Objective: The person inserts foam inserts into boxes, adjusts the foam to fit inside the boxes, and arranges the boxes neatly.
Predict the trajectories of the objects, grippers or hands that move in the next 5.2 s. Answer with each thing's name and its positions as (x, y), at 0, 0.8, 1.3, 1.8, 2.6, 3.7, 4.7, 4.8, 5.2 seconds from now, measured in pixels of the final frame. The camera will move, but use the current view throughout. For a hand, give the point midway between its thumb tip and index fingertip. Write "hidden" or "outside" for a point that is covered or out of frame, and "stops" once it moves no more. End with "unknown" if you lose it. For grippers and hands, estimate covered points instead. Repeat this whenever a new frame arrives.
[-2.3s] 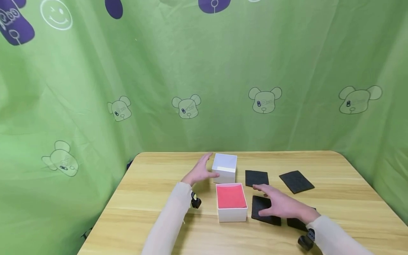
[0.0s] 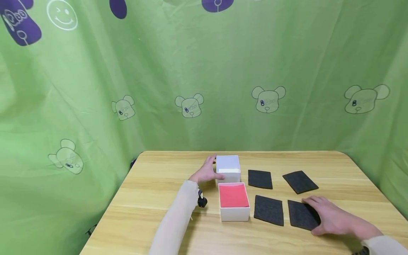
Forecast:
black foam square: (303, 215) (303, 213) (295, 198) (279, 180) (254, 165) (234, 164) (227, 164) stops
right hand: (314, 215) (312, 211) (304, 196) (289, 179) (265, 163) (245, 163) (239, 163) stops

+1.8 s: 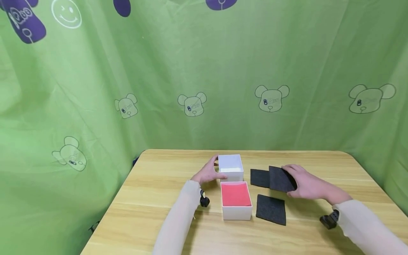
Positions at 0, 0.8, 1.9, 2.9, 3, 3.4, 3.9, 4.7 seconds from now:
black foam square: (282, 180) (257, 164) (236, 163) (230, 163) stops
right hand: (292, 178) (268, 163) (247, 162) (241, 162) stops

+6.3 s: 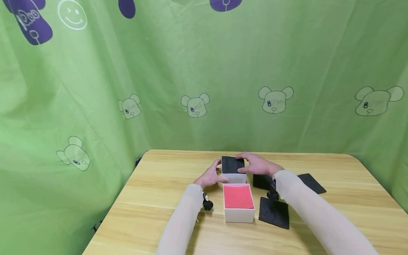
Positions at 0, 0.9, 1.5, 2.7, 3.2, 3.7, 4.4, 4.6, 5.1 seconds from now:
right hand: (246, 163) (237, 165) (236, 166) (249, 167) (242, 167) (239, 168) (236, 168) (236, 169) (247, 164)

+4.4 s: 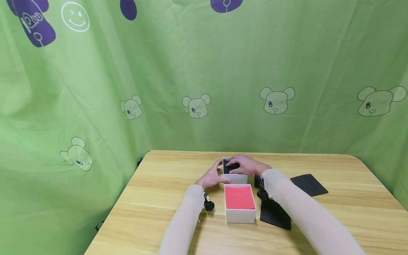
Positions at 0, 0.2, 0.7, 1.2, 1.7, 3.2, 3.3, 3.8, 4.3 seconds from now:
right hand: (237, 169) (237, 169) (249, 165) (272, 165) (297, 174) (310, 188) (310, 188) (309, 187) (307, 185)

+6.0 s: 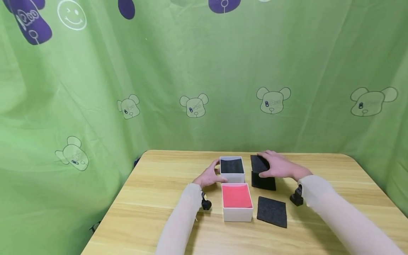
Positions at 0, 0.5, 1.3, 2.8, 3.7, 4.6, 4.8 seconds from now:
black foam square: (261, 164) (249, 162) (234, 164) stops
right hand: (267, 163) (256, 162) (240, 164) (236, 164) (236, 165) (247, 166) (248, 166)

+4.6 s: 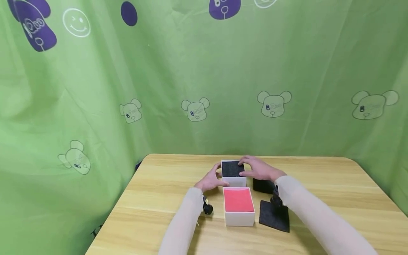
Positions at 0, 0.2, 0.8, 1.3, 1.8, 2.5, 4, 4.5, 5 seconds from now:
right hand: (248, 169) (249, 169) (248, 171) (246, 171) (247, 171) (240, 171) (246, 172) (254, 168) (270, 180)

